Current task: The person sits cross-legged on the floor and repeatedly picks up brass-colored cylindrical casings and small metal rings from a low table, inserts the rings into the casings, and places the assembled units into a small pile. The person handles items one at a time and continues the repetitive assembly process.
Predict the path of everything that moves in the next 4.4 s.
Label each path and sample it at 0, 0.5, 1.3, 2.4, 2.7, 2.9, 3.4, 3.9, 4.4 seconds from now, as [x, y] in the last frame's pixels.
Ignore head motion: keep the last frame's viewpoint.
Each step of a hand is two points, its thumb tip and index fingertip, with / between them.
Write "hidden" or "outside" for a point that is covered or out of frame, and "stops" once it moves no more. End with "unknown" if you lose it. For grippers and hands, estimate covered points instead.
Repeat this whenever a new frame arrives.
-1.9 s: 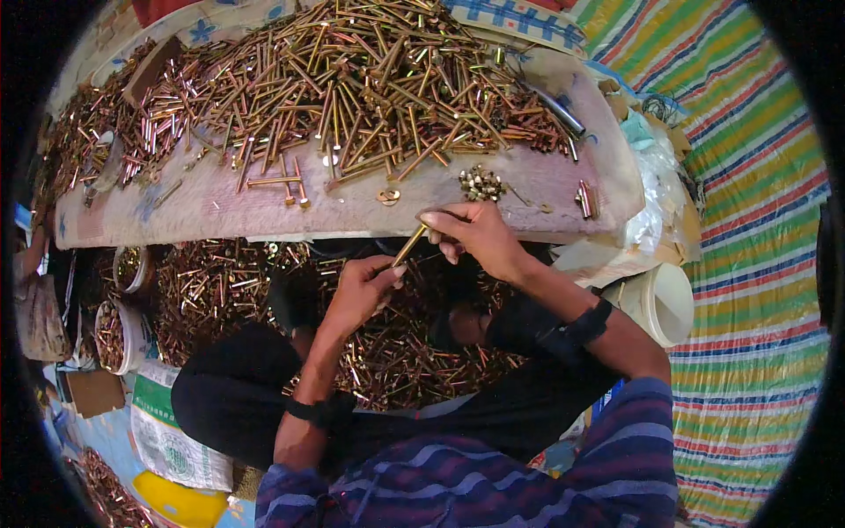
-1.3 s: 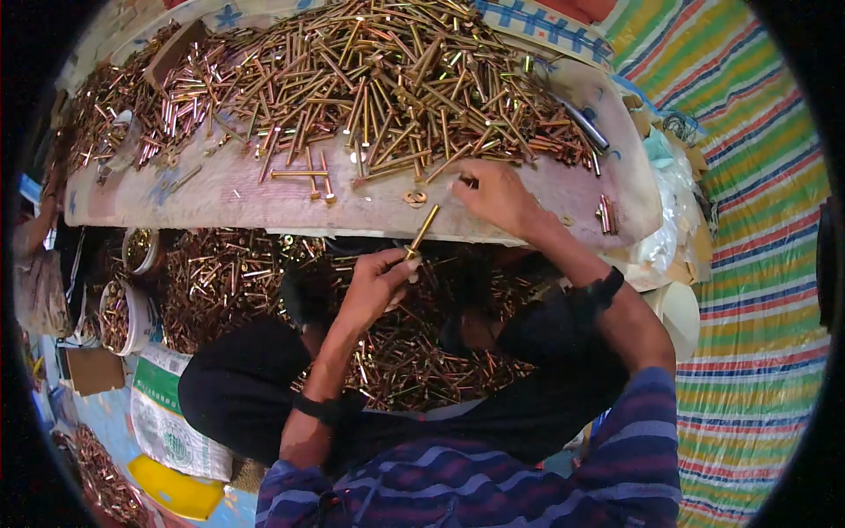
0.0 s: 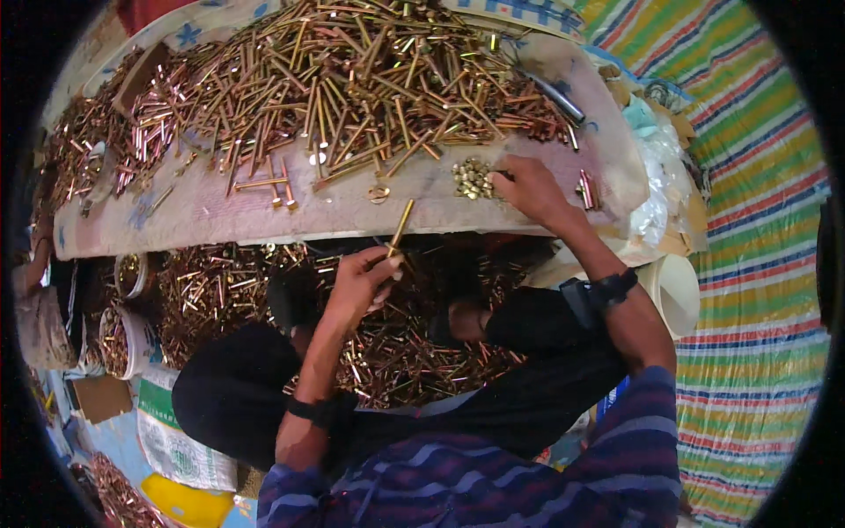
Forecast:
long brass bolt: [399, 228] [393, 227] [387, 219] [376, 221] [363, 214] [352, 206] [363, 203] [384, 199] [381, 204]
flat brass washer: [392, 249] [386, 247] [380, 239] [369, 242] [360, 238] [349, 231] [360, 226] [380, 220] [377, 226]
thin stick: hidden [444, 199] hidden hidden hidden [397, 300] [420, 150] [436, 156] hidden
left hand: [399, 260]/[402, 261] [393, 258]/[394, 264] [386, 252]/[390, 256] [376, 252]/[380, 260] [366, 247]/[370, 261] [360, 239]/[365, 247] [369, 232]/[370, 251] [387, 227]/[392, 235] [386, 229]/[391, 236]
right hand: [494, 179]/[501, 173] [537, 169]/[541, 162] [476, 229]/[488, 219] [407, 336]/[408, 328] [414, 329]/[415, 319] [431, 309]/[437, 296] [430, 169]/[434, 179] [441, 162]/[439, 147] [523, 130]/[523, 114]

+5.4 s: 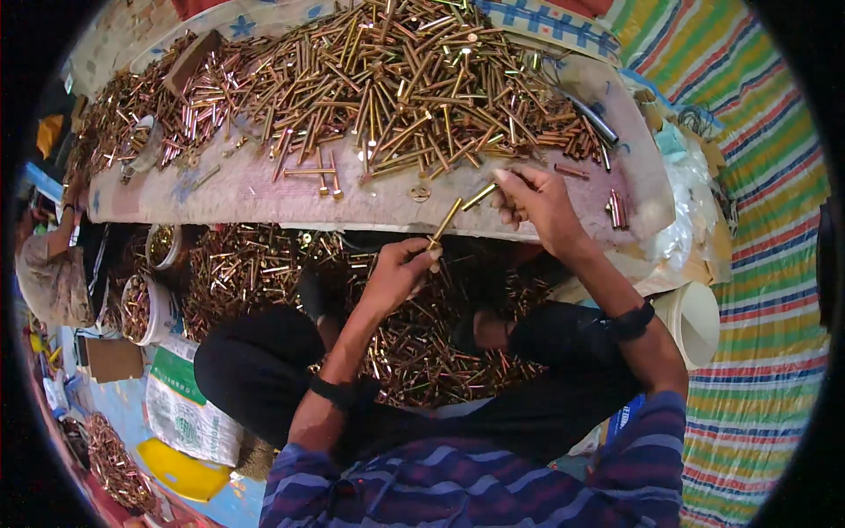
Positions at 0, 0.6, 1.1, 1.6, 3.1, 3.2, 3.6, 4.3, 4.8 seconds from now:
long brass bolt: [445, 223] [447, 229] [451, 239] [444, 242] [444, 225] [444, 225] [447, 230] [446, 243] [446, 251]
brass cylindrical sleeve: [479, 197] [480, 196] [457, 233] [447, 237] [447, 221] [447, 221] [448, 229] [447, 242] [447, 250]
small brass cone nut: hidden hidden hidden hidden [471, 203] [472, 203] [471, 211] [472, 226] [472, 234]
left hand: [437, 253]/[440, 258] [435, 259]/[433, 268] [443, 265]/[446, 257] [442, 260]/[440, 271] [432, 253]/[434, 258] [432, 254]/[434, 258] [436, 256]/[436, 263] [432, 265]/[426, 274] [432, 275]/[427, 283]
right hand: [499, 173]/[494, 190] [501, 171]/[494, 187] [473, 210]/[479, 227] [457, 221]/[465, 237] [478, 216]/[473, 208] [478, 215]/[473, 205] [482, 220]/[475, 204] [487, 232]/[477, 220] [484, 239]/[476, 227]

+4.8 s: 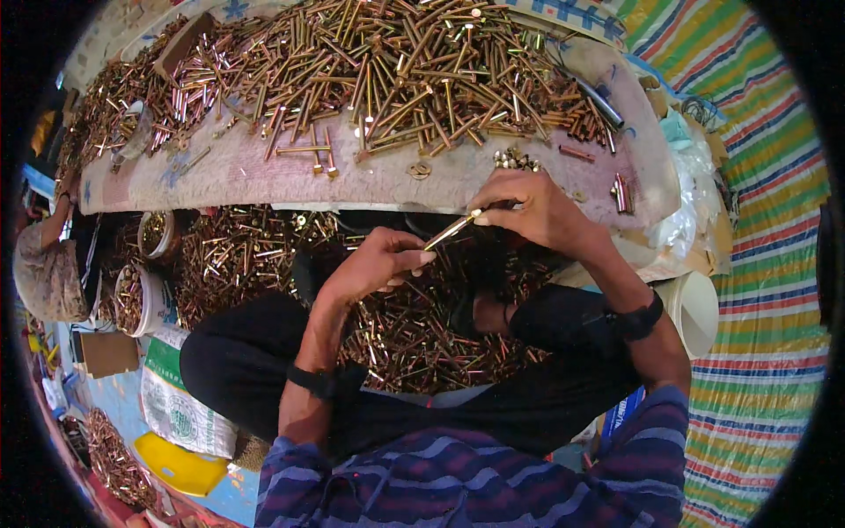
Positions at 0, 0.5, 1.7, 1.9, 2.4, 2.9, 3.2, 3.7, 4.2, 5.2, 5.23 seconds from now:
long brass bolt: [448, 232] [450, 237] [457, 252] [456, 250] [461, 249] [468, 238] [455, 233] [441, 227] hidden hidden hidden
brass cylindrical sleeve: [449, 231] [451, 235] [459, 251] [458, 249] [463, 247] [470, 236] [456, 231] [444, 226] hidden hidden hidden
small brass cone nut: [475, 214] [477, 217] [483, 239] [479, 237] [485, 237] [493, 228] [478, 221] [471, 212] hidden hidden hidden
long copper-toned bolt: hidden hidden hidden hidden hidden hidden [442, 127] [442, 127] [446, 129] [381, 185] [381, 185]
left hand: [432, 257]/[427, 266] [433, 262]/[428, 269] [435, 277]/[427, 285] [439, 273]/[431, 283] [446, 272]/[438, 276] [454, 259]/[443, 262] [443, 251]/[433, 257] [428, 247]/[423, 247] [435, 234]/[431, 235] [398, 203]/[407, 218] [399, 203]/[408, 219]
right hand: [488, 219]/[480, 207] [485, 225]/[479, 216] [483, 234]/[501, 242] [486, 236]/[501, 246] [487, 231]/[500, 250] [491, 214]/[515, 253] [480, 211]/[499, 233] [458, 163]/[485, 173] [459, 155]/[471, 169] [430, 179]/[430, 162] [428, 178]/[429, 163]

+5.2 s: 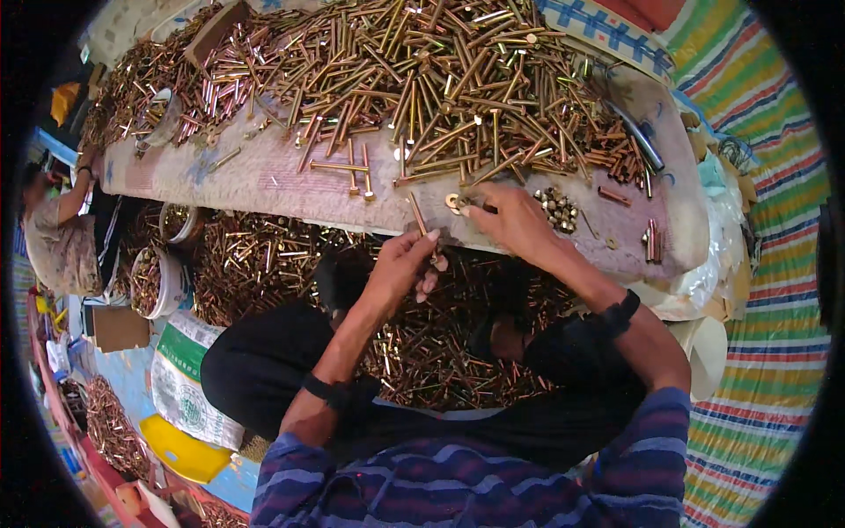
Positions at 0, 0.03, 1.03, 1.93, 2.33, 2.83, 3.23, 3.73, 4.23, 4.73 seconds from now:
long copper-toned bolt: [419, 216] [419, 217] [476, 253] [475, 238] [486, 246] [482, 255] [486, 278] [489, 259] stops
flat brass washer: [454, 202] [454, 202] [493, 238] [459, 255] [469, 258] [465, 265] hidden hidden hidden hidden
copper-toned cylindrical sleeve: [614, 195] [614, 195] [614, 195] [607, 193] [561, 222] [530, 239] [490, 271] [490, 254] stops
left hand: [434, 233]/[440, 247] [435, 233]/[441, 248] [463, 270]/[467, 266] [459, 268]/[466, 264] [464, 273]/[475, 268] [455, 278]/[465, 272] [473, 289]/[479, 274] [473, 279]/[475, 271] stops
right hand: [467, 212]/[468, 192] [466, 211]/[468, 193] [504, 233]/[493, 234] [615, 205]/[617, 197] [578, 235]/[573, 226] [547, 247]/[544, 233] [498, 269]/[517, 275] [494, 253]/[496, 258] [492, 252]/[492, 257] [482, 258]/[483, 265]

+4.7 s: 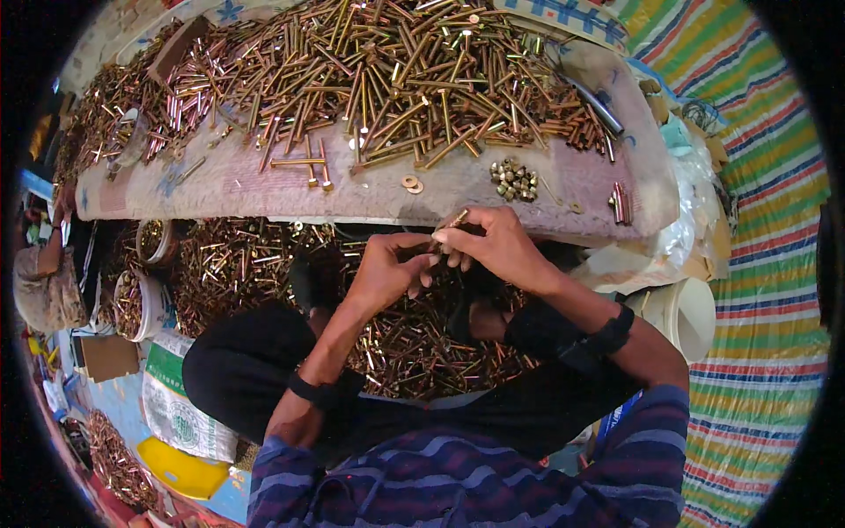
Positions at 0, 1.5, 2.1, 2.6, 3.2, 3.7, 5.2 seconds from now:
long copper-toned bolt: [449, 228] [430, 221] [437, 231] [435, 242] [438, 247] stops
copper-toned cylindrical sleeve: [452, 226] [430, 220] [436, 232] [434, 243] [438, 248] [432, 256] [430, 251]
small brass cone nut: hidden [480, 178] [462, 211] [455, 227] [463, 228] [457, 244] [455, 239]
left hand: [434, 255]/[440, 249] [425, 249]/[427, 246] [424, 258]/[427, 251] [420, 263]/[423, 257] [426, 271]/[427, 268] stops
right hand: [442, 233]/[445, 241] [483, 188]/[482, 174] [471, 221]/[463, 204] [463, 231]/[473, 220] [469, 236]/[469, 224] [463, 240]/[477, 244] [451, 236]/[476, 261]

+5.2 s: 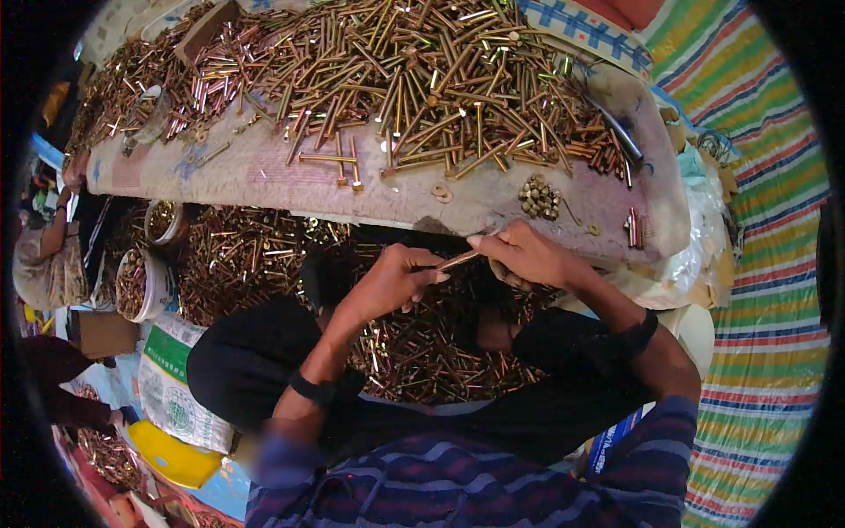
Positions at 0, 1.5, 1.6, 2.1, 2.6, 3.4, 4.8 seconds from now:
long brass bolt: [477, 162] [465, 218] [458, 225] [419, 208] [439, 220] [457, 238] [450, 229]
flat brass washer: [444, 195] [444, 195] [444, 195] [443, 188] [478, 194] [480, 221] [442, 240]
left hand: [446, 277]/[447, 274] [460, 265]/[455, 249] [458, 265]/[462, 255] [427, 240]/[426, 257] [437, 251]/[434, 267] [446, 264]/[444, 269] [443, 260]/[442, 267]
right hand: [476, 247]/[497, 274] [466, 220]/[466, 225] [454, 232]/[452, 237] [441, 196]/[446, 179] [475, 195]/[482, 197] [488, 218]/[475, 222] [581, 170]/[584, 158]

